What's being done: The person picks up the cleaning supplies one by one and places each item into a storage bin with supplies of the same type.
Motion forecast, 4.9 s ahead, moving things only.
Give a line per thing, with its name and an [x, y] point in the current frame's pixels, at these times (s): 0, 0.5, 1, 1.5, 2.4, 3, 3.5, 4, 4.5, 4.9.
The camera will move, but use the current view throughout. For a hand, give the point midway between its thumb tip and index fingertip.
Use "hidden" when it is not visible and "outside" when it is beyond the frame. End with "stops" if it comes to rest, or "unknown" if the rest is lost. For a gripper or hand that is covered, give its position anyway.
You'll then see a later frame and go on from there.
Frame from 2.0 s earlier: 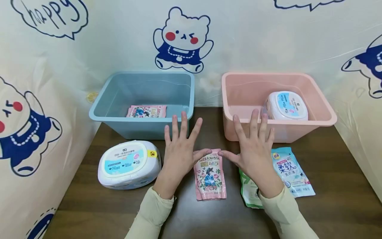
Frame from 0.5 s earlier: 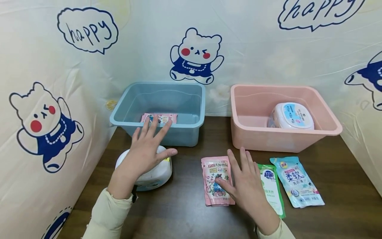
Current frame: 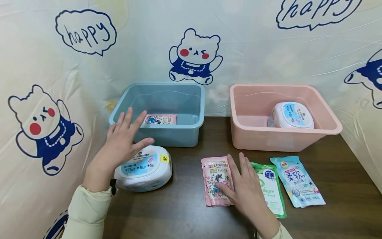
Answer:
pink floral detergent pouch: [216, 181] [216, 181] [216, 181] [217, 180] [221, 175] [221, 175] [221, 171] [224, 160] [228, 148] [224, 139]
left hand: [143, 126] [136, 118] [127, 111] unknown
right hand: [217, 170] [217, 177] [217, 187] [217, 192] [226, 179] [225, 178] [227, 172] [232, 162] [239, 151] [235, 142]

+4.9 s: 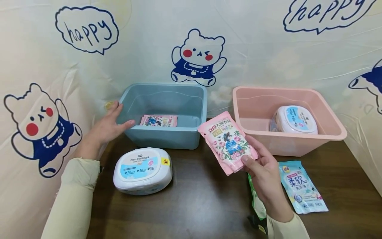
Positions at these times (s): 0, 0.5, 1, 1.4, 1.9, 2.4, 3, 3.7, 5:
pink floral detergent pouch: [228, 143] [219, 138] [210, 138] [207, 132] [202, 121] [194, 110] [187, 104] [182, 104] [183, 109]
right hand: [239, 146] [229, 141] [215, 141] [213, 133] [207, 121] [197, 110] [189, 102] [183, 101] [181, 102]

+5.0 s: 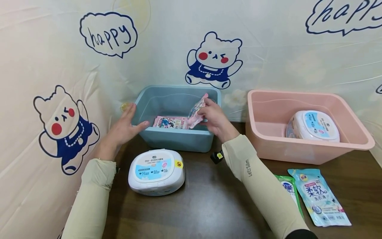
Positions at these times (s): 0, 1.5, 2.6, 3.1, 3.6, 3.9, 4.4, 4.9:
pink floral detergent pouch: [197, 111] [201, 125] stops
green and white detergent pouch: [289, 189] [289, 189] [282, 202] [275, 196] [268, 193] [263, 191] [255, 185] [246, 172]
right hand: [195, 105] [231, 147] [283, 209] [279, 199] [271, 191] [264, 190] [255, 181] [249, 171]

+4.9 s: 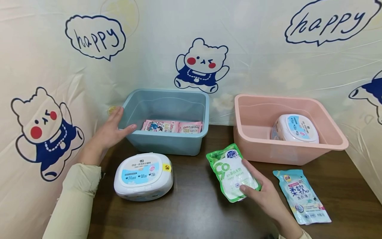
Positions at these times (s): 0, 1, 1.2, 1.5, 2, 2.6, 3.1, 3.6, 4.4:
green and white detergent pouch: [233, 173] [229, 149] [224, 142] [218, 133] [206, 120] [195, 108] [190, 105] [190, 108] [182, 124]
right hand: [236, 172] [234, 152] [229, 146] [223, 137] [208, 122] [196, 109] [191, 105] [189, 106] [186, 104]

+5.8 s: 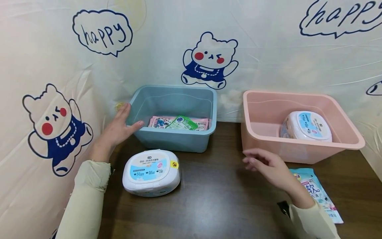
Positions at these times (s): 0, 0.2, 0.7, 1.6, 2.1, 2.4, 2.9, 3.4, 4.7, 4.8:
light blue detergent pouch: [315, 192] [315, 192] [315, 192] [318, 194] [320, 196] [319, 194] [317, 193] [308, 192] [272, 182] [273, 182]
right hand: [242, 156] [262, 165] [309, 191] unknown

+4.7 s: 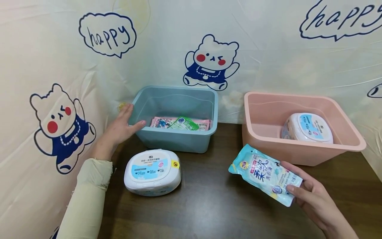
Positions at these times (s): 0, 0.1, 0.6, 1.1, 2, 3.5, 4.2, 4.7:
light blue detergent pouch: [266, 174] [264, 173] [259, 161] [248, 151] [226, 136] [205, 115] [191, 106] [188, 102]
right hand: [279, 174] [278, 173] [275, 161] [262, 148] [236, 133] [215, 112] [199, 100] [196, 96]

